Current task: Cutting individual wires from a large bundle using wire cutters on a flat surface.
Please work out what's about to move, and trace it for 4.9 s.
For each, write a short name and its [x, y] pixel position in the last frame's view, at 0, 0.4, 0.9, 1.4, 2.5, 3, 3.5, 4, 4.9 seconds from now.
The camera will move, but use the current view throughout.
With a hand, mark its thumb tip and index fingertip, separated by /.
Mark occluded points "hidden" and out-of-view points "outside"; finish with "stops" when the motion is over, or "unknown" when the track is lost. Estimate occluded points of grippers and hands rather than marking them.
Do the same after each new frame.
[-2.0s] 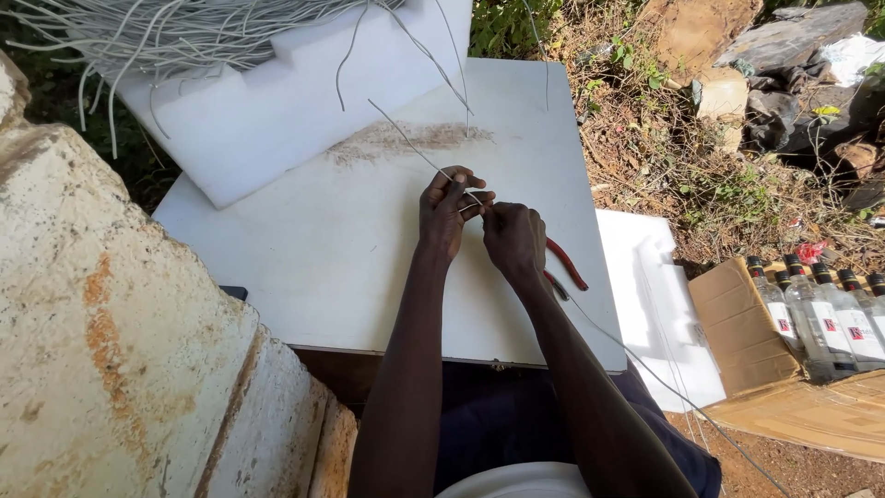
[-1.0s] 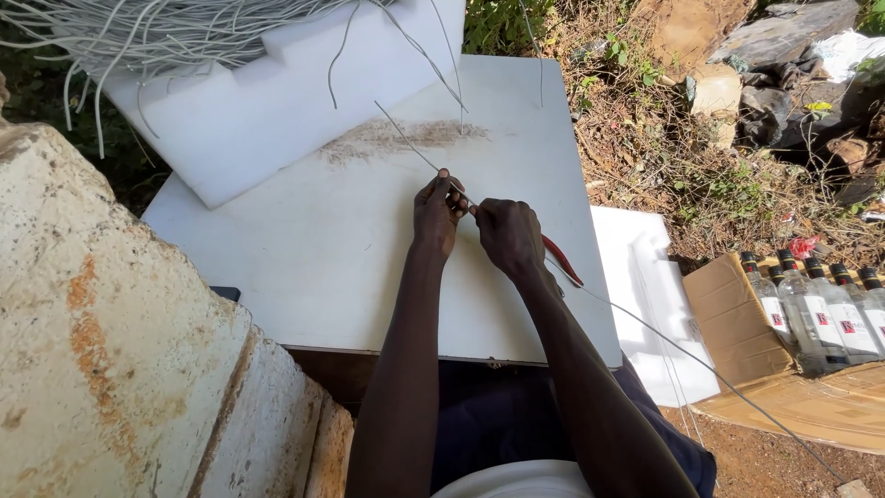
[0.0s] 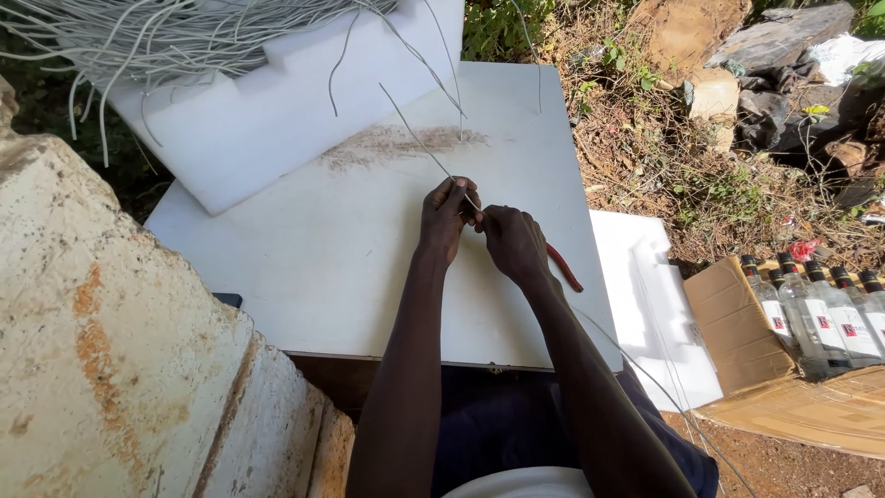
single grey wire: [560, 292] [560, 293] [559, 290] [593, 278] [590, 284] [586, 293] [575, 280] [577, 285] [558, 258]
left hand: [465, 177]/[477, 188] [463, 180]/[474, 191] [460, 181]/[473, 189] [404, 138]/[417, 133] [414, 146]/[414, 144] [416, 147]/[442, 154] [480, 175]/[489, 176] [467, 170]/[478, 169] [480, 176]/[495, 191]
right hand: [487, 217]/[482, 236] [484, 219]/[487, 244] [482, 215]/[491, 244] [515, 222]/[514, 247] [511, 222]/[516, 249] [502, 223]/[505, 249] [516, 215]/[510, 235] [508, 216]/[498, 227] [512, 211]/[517, 241]

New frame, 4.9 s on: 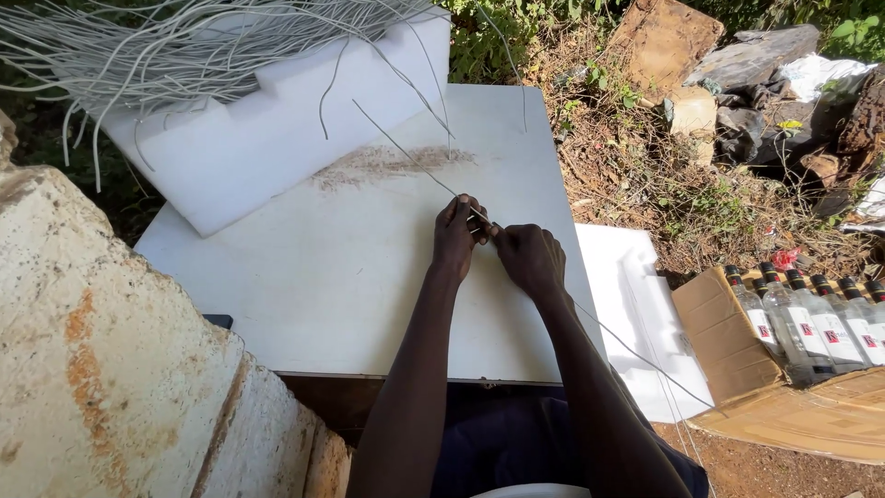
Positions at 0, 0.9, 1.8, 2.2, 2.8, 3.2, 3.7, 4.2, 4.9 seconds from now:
single grey wire: [545, 274] [515, 244] [521, 236] [542, 248] [542, 249] [542, 247] [536, 244] [529, 235] [515, 226]
left hand: [466, 195]/[481, 210] [457, 195]/[473, 212] [487, 199]/[502, 217] [499, 199]/[514, 220] [499, 202]/[510, 215] [497, 199]/[505, 181] [493, 199]/[500, 186] [481, 193]/[506, 191] [486, 195]/[515, 216]
right hand: [498, 229]/[504, 258] [479, 221]/[486, 234] [507, 225]/[507, 249] [517, 237]/[520, 253] [522, 233]/[527, 257] [526, 231]/[528, 259] [519, 229]/[528, 256] [524, 236]/[530, 252] [520, 233]/[527, 261]

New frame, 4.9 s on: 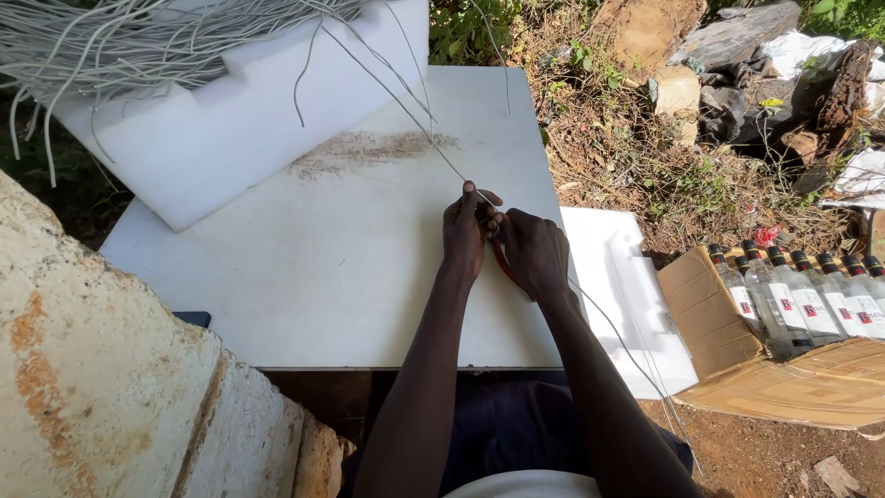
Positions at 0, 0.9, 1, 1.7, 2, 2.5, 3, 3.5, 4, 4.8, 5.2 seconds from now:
single grey wire: [499, 212] [498, 212] [511, 224] [506, 208] [511, 212] [517, 220] [495, 205] [493, 195] [482, 185] [464, 184] [465, 170]
left hand: [468, 181]/[499, 202] [469, 180]/[496, 200] [464, 177]/[483, 169] [491, 193]/[498, 189] [498, 192]/[504, 192] [488, 184]/[497, 185] [486, 185]/[496, 190] [496, 187]/[508, 198] [495, 185]/[504, 197] [471, 181]/[484, 186] [473, 173]/[490, 175]

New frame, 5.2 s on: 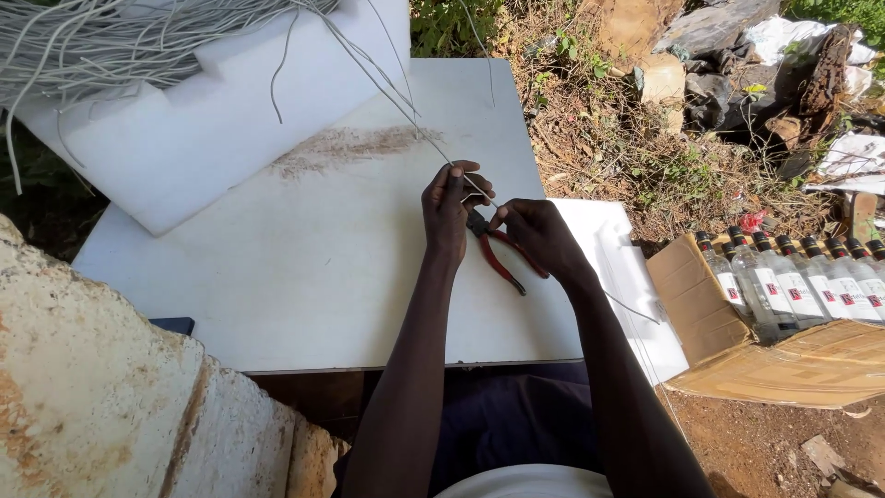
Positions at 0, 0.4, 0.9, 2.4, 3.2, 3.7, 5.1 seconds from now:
single grey wire: [451, 163] [443, 164] [445, 164] [430, 165] [416, 165] [428, 149] [416, 138]
left hand: [459, 167]/[477, 168] [457, 174]/[475, 183] [461, 175]/[478, 185] [439, 171]/[458, 181] [420, 165]/[440, 169] [459, 173]/[480, 189] [468, 175]/[486, 188]
right hand: [498, 213]/[499, 237] [501, 212]/[510, 244] [499, 219]/[504, 249] [504, 222]/[513, 252] [517, 222]/[515, 254] [502, 219]/[508, 248] [510, 220]/[520, 251]

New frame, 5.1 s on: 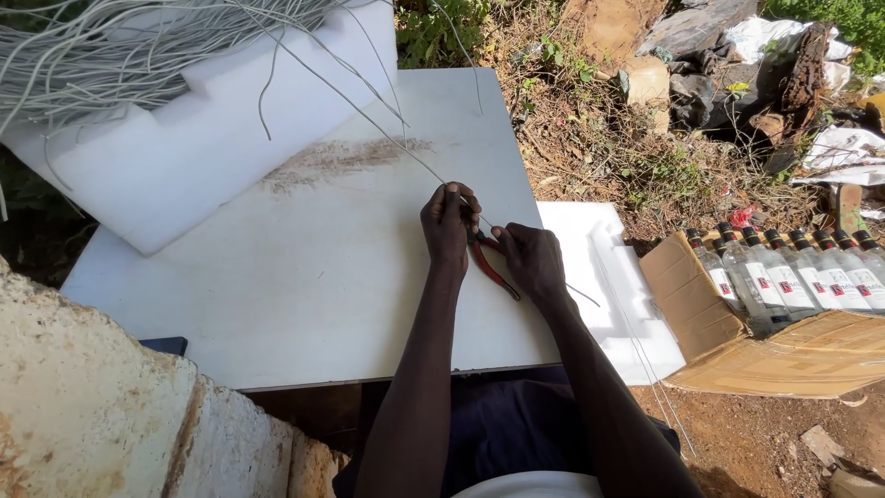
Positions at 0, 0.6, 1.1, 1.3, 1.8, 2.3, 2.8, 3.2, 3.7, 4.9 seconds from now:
single grey wire: [402, 148] [389, 151] [380, 156] [376, 145] [402, 108] [380, 101] [379, 97] [390, 86] [383, 101] [366, 79]
left hand: [455, 183]/[473, 195] [453, 182]/[471, 190] [433, 181]/[452, 189] [427, 169]/[448, 175] [428, 130]/[450, 142] [385, 111]/[413, 108] [388, 103]/[422, 106] [405, 101]/[435, 123] [393, 111]/[421, 131] [374, 88]/[404, 112]
right hand: [499, 226]/[510, 256] [499, 218]/[513, 251] [510, 219]/[511, 255] [503, 227]/[502, 247] [499, 209]/[493, 229] [479, 215]/[474, 246] [473, 219]/[466, 239] [471, 215]/[460, 246] [460, 222]/[453, 252] [453, 231]/[449, 257]

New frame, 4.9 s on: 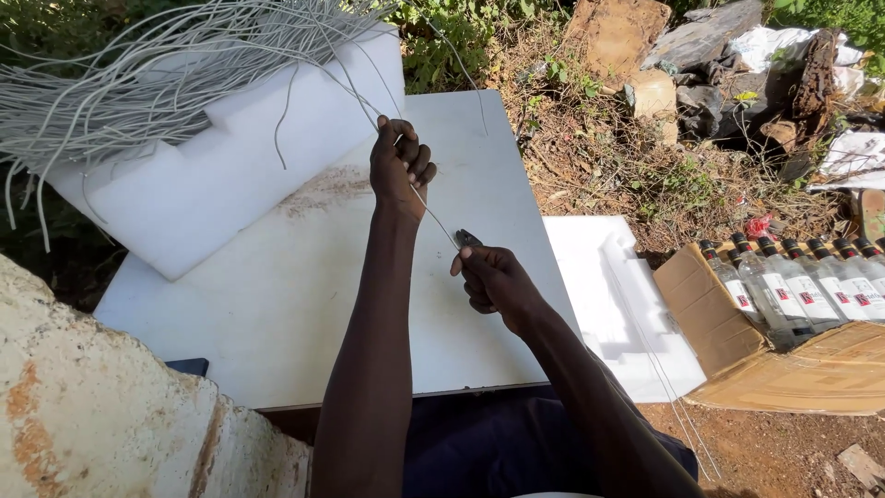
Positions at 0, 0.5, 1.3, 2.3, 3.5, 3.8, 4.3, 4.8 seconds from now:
single grey wire: [373, 109] [395, 119] [395, 110] [390, 114] [405, 120] [430, 128] [448, 130] [431, 133]
left hand: [382, 116]/[410, 137] [407, 125]/[439, 141] [401, 124]/[435, 149] [396, 123]/[428, 140] [415, 134]/[443, 148] [457, 168]/[478, 183] [464, 175]/[483, 185] [451, 178]/[470, 184]
right hand: [459, 249]/[456, 273] [459, 217]/[447, 238] [455, 215]/[465, 249] [456, 235]/[443, 242] [466, 246]/[449, 260] [475, 226]/[466, 247] [477, 218]/[471, 247] [468, 216]/[467, 251]

